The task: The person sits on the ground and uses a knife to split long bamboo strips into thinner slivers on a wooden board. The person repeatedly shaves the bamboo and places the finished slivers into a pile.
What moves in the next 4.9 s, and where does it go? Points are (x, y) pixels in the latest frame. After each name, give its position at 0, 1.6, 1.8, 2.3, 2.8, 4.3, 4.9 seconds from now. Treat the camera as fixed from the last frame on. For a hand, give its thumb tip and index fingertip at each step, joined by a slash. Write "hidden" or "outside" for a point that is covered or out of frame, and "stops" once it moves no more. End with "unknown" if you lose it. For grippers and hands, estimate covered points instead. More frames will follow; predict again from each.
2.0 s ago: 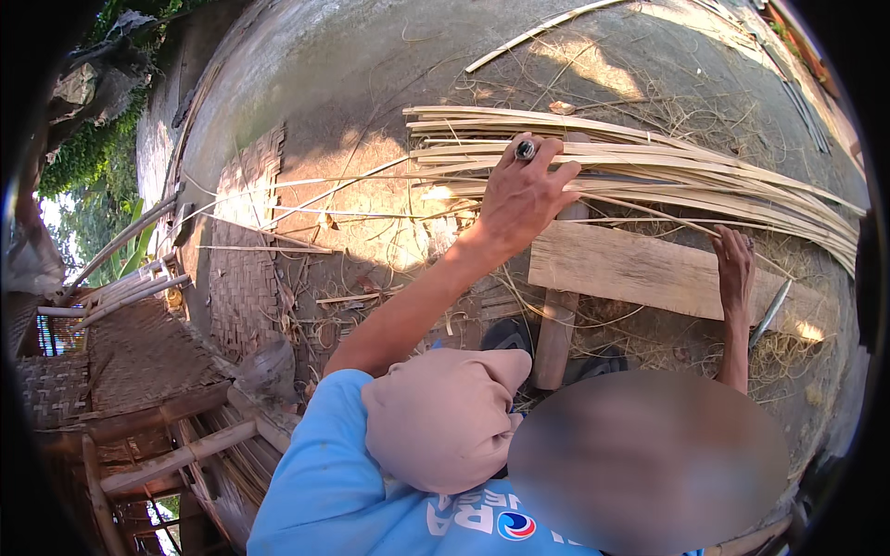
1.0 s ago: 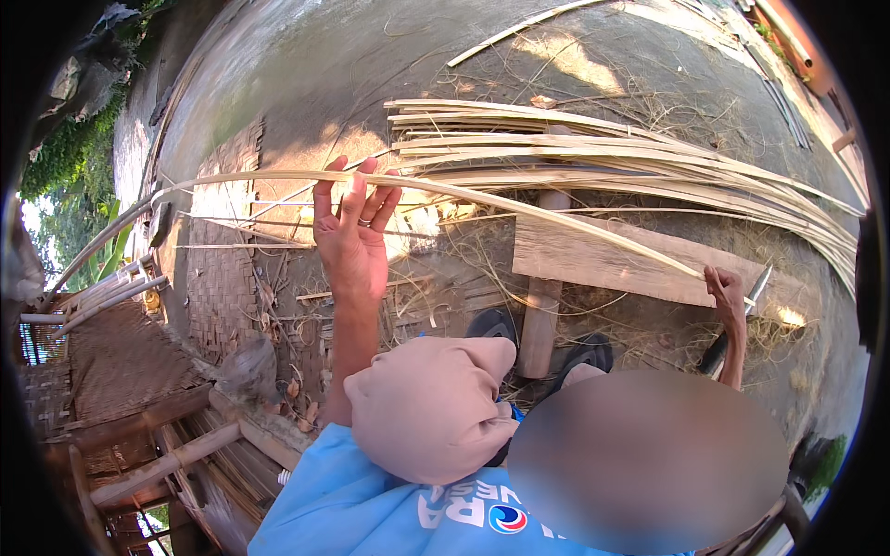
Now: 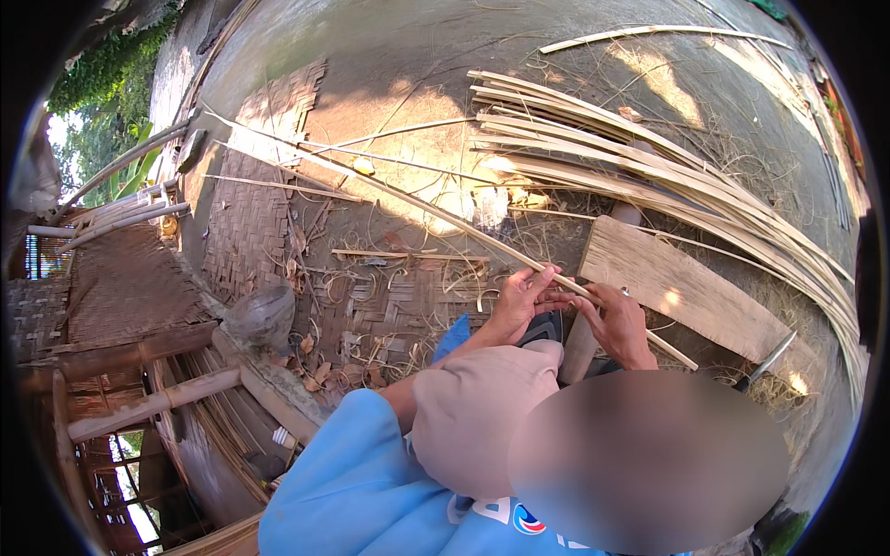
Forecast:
long knife with black handle: (765, 364) (765, 364) (765, 364) (748, 417) (744, 447) (702, 334) (735, 346)
long thin bamboo strip: hidden hidden hidden (762, 234) (746, 306) (699, 308) (720, 315)
left hand: (544, 268)/(553, 267) (481, 166)/(474, 161) (563, 219)/(562, 210) (602, 181)/(568, 184) (577, 285)/(552, 288) (484, 287)/(458, 293) (569, 303)/(549, 302)
right hand: (578, 303)/(591, 285) (719, 363)/(735, 362) (724, 372)/(745, 381) (736, 413)/(724, 408) (736, 450)/(719, 446) (693, 361)/(692, 382) (694, 352)/(686, 372)

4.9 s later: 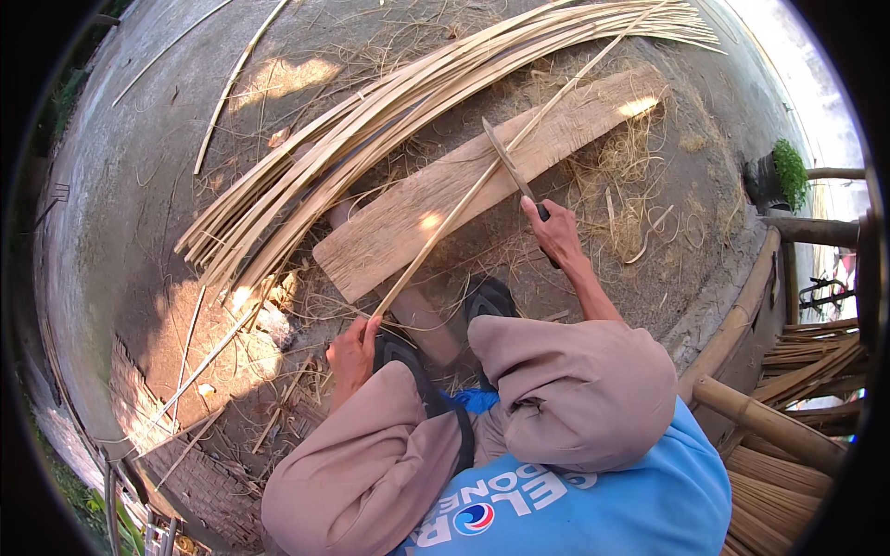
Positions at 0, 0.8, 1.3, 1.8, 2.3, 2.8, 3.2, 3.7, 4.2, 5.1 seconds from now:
long knife with black handle: (519, 181) (456, 230) (429, 292) (601, 154) (534, 156) (444, 259) (453, 234) (449, 265) (571, 145) (593, 144)
long thin bamboo strip: (495, 165) (480, 176) (487, 168) (481, 183) (477, 168) (500, 150) (497, 151) (499, 155) (506, 151) (506, 137)
left hand: (376, 319)/(370, 333) (332, 394)/(329, 406) (359, 349)/(355, 374) (317, 394)/(314, 415) (352, 333)/(353, 356) (391, 291)/(390, 304) (389, 309)/(384, 322) (390, 307)/(383, 323) (393, 301)/(388, 316) (393, 295)/(391, 322)
right hand: (510, 217)/(528, 231) (495, 238)/(519, 240) (475, 285)/(500, 281) (584, 161)/(590, 191) (533, 181)/(548, 201) (486, 265)/(507, 253) (489, 260)/(513, 266) (492, 255)/(519, 260) (568, 160)/(576, 188) (566, 160)/(571, 189)

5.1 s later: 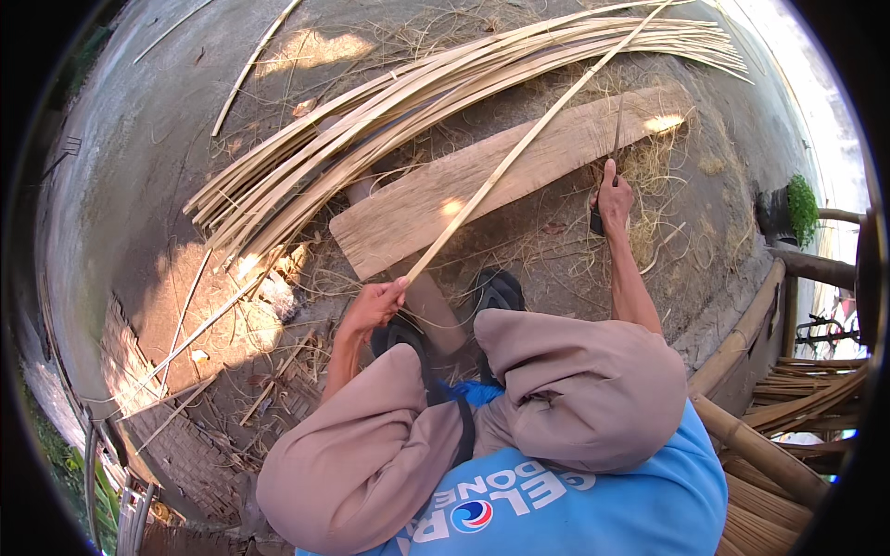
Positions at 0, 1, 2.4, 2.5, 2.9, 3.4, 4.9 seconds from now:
long knife with black handle: (615, 153) (446, 250) (413, 227) (421, 230) (379, 328) (440, 196) (397, 269)
long thin bamboo strip: (530, 136) (509, 135) (502, 115) (509, 108) (500, 114) stops
left hand: (402, 280)/(396, 307) (500, 185)/(477, 182) (500, 128)/(489, 134) (503, 126)/(491, 130) (502, 125)/(489, 125) (502, 124)/(495, 122) (498, 122)/(491, 132)
right hand: (585, 166)/(586, 194) (462, 278)/(480, 271) (438, 287)/(434, 275) (436, 299)/(434, 279) (426, 294)/(426, 282) (464, 262)/(468, 281) (430, 312)/(426, 294)

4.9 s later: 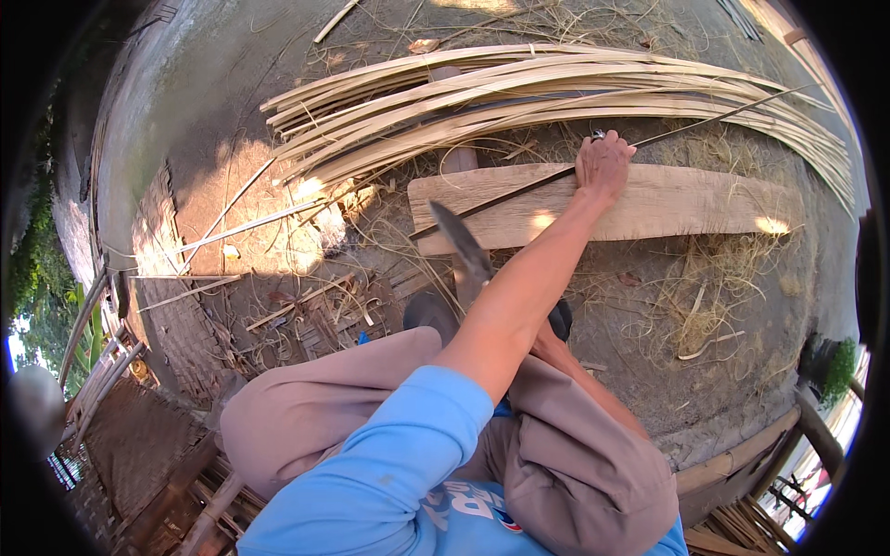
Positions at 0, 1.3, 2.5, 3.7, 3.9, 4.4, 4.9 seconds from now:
long knife with black handle: (469, 250) (445, 267) (607, 208) (603, 216) (663, 224) (540, 257) (659, 225)
long thin bamboo strip: (637, 143) (639, 140) (658, 163) (658, 195) (632, 209) (637, 206) (625, 207)
left hand: (633, 150)/(621, 156) (631, 150)/(628, 141) (469, 238)/(470, 219) (467, 263)/(440, 288) (384, 296)/(361, 317) (430, 276)/(410, 285) (391, 290)/(374, 302)
right hand: (482, 309)/(486, 287) (494, 289)/(491, 290) (596, 266)/(615, 248) (596, 270)/(604, 287) (658, 256)/(657, 283) (571, 282)/(587, 297) (632, 251)/(633, 274)

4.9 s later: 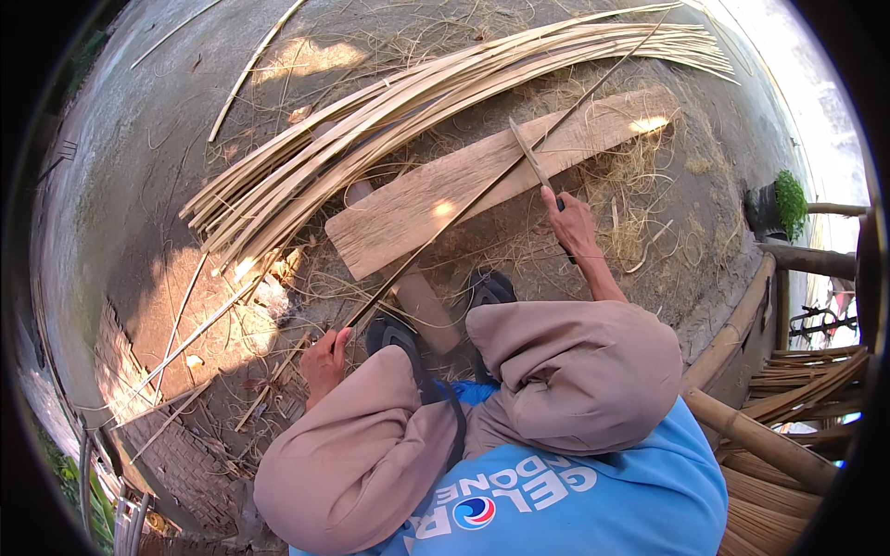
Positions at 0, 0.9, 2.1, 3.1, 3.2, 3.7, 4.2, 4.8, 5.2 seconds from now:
long knife with black handle: (538, 171) (507, 203) (492, 180) (435, 254) (425, 277) (438, 254) (507, 183) (483, 208) (428, 273)
long thin bamboo strip: (503, 172) (512, 156) (472, 188) (472, 198) (468, 196) (468, 199) (470, 198) (456, 217) (479, 201)
left hand: (343, 333)/(333, 351) (393, 286)/(382, 317) (364, 313)/(358, 334) (371, 313)/(368, 289) (371, 310)/(368, 287) (341, 339)/(342, 315) (352, 318)/(345, 319) (324, 361)/(322, 372) (367, 313)/(360, 319)
right hand: (526, 202)/(540, 222) (517, 229)/(530, 239) (507, 215)/(521, 229) (466, 276)/(486, 277) (469, 278)/(489, 278) (480, 264)/(499, 268) (521, 212)/(534, 230) (511, 236)/(529, 246) (471, 272)/(492, 271)

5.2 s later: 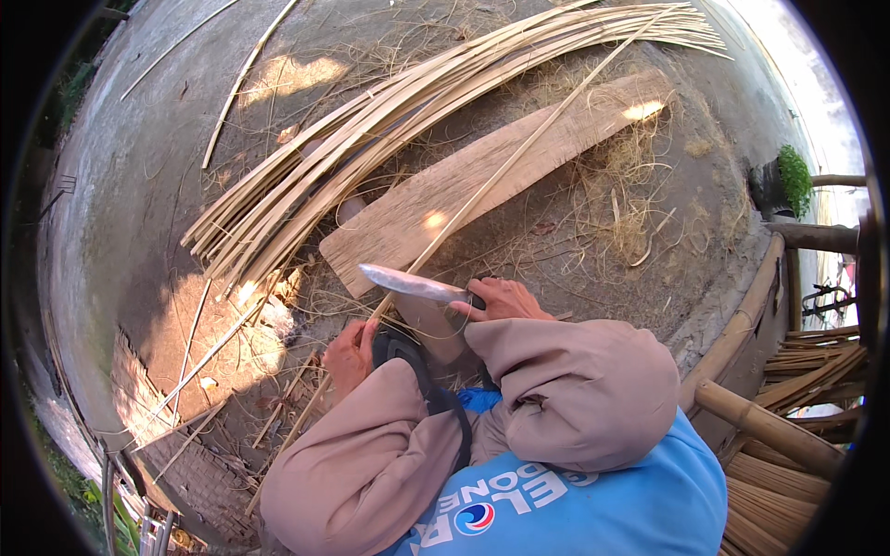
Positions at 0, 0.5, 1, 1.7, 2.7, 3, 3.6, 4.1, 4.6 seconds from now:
long knife with black handle: (421, 286) (436, 261) (438, 254) (606, 148) (451, 238) (491, 201) (577, 147) (473, 206) (515, 167)
long thin bamboo strip: (467, 207) (463, 199) (454, 187) (454, 210) (449, 217) (459, 213) (458, 211) (463, 197) (456, 205)
left hand: (365, 331)/(360, 337) (344, 354)/(341, 360) (316, 383)/(318, 389) (312, 406)/(315, 411) (346, 352)/(338, 375) (348, 360)/(342, 382) (347, 353)/(346, 374) (372, 328)/(369, 346) (352, 347)/(356, 370)
right hand: (464, 282)/(486, 278) (469, 270)/(491, 270) (471, 269)/(493, 269) (596, 159)/(603, 188) (480, 263)/(501, 253) (507, 236)/(527, 244) (554, 172)/(564, 201) (490, 239)/(514, 246) (523, 192)/(539, 212)

